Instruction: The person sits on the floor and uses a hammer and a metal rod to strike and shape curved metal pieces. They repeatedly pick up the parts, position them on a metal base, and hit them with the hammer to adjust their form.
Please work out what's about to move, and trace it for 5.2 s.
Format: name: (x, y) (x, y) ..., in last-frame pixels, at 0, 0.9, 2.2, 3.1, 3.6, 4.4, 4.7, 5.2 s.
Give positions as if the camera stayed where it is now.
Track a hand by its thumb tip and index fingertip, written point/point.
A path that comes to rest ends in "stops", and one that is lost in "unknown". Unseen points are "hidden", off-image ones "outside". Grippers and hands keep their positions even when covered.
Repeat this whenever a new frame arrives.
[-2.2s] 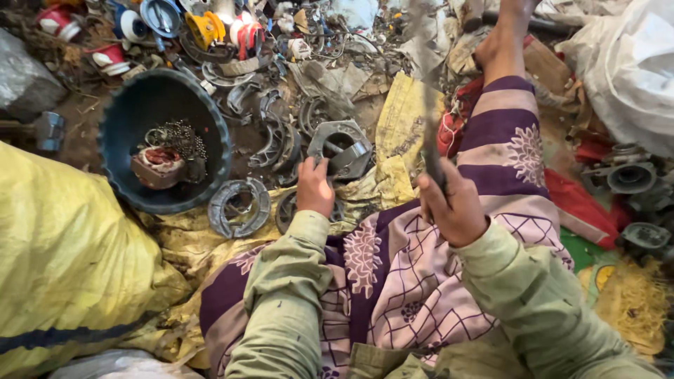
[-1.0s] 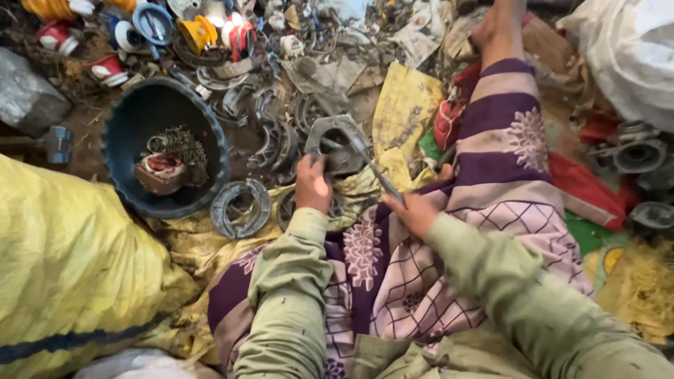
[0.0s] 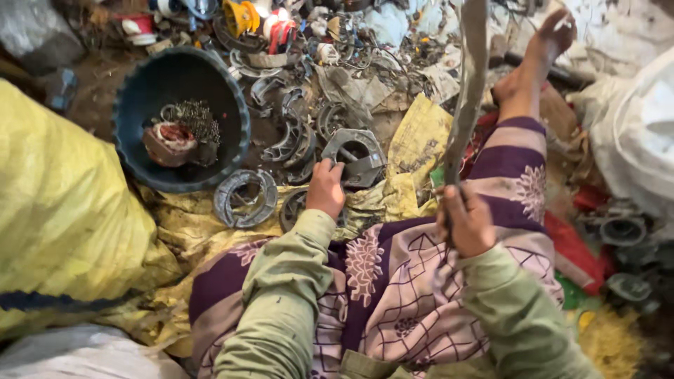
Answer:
curved machete with dark handle: (464, 116) (596, 43) (606, 108) (415, 168) (401, 181) (440, 159) (481, 141) (560, 127)
curved metal brake shoe: (359, 167) (372, 155) (368, 161) (363, 160) (359, 164) (361, 164) (362, 163) (361, 168)
left hand: (336, 179)/(342, 164) (352, 169)/(354, 160) (347, 171)/(351, 161) (340, 168)/(344, 154) (336, 169)/(341, 159) (340, 175)/(345, 160) stops
right hand: (449, 187)/(438, 197) (546, 151)/(521, 143) (545, 157)/(516, 159) (423, 201)/(426, 221) (430, 201)/(424, 221) (449, 201)/(437, 220) (440, 206)/(427, 223) (465, 209)/(446, 224)

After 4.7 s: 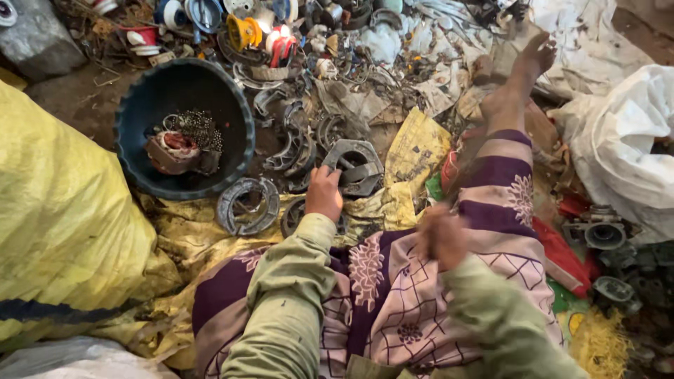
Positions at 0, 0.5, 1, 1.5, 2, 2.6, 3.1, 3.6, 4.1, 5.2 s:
curved machete with dark handle: (472, 153) (544, 139) (509, 130) (431, 154) (401, 201) (386, 215) (385, 217) (385, 224) (377, 228) (385, 232)
curved metal brake shoe: (357, 174) (356, 179) (354, 179) (351, 177) (348, 177) (362, 170) (362, 170) (362, 170) (353, 164) (410, 236)
left hand: (334, 185)/(339, 170) (332, 187)/(339, 173) (331, 190)/(336, 174) (326, 191)/(331, 174) (332, 192)/(328, 176) (324, 205)/(323, 195) unknown
right hand: (434, 215)/(421, 231) (459, 216)/(441, 231) (466, 210)/(448, 230) (428, 216)/(422, 241) (397, 230)/(401, 254) (368, 242)/(372, 255) (359, 236)/(364, 250) (364, 242)/(365, 253) (349, 257)/(348, 263) (412, 216)/(399, 225)

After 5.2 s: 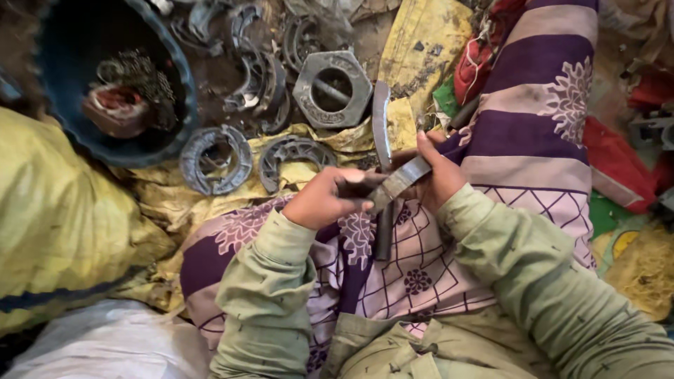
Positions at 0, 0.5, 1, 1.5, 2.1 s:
curved metal brake shoe: (398, 182) (388, 183) (390, 187) (382, 179) (385, 184)
left hand: (371, 206)/(384, 180) (386, 206)/(372, 188) (378, 201)/(369, 195) (350, 158)/(352, 138) (378, 179)/(371, 173)
right hand: (425, 134)/(409, 145) (421, 142)/(405, 171) (418, 144)/(402, 177) (424, 140)/(413, 168) (423, 143)/(409, 173)

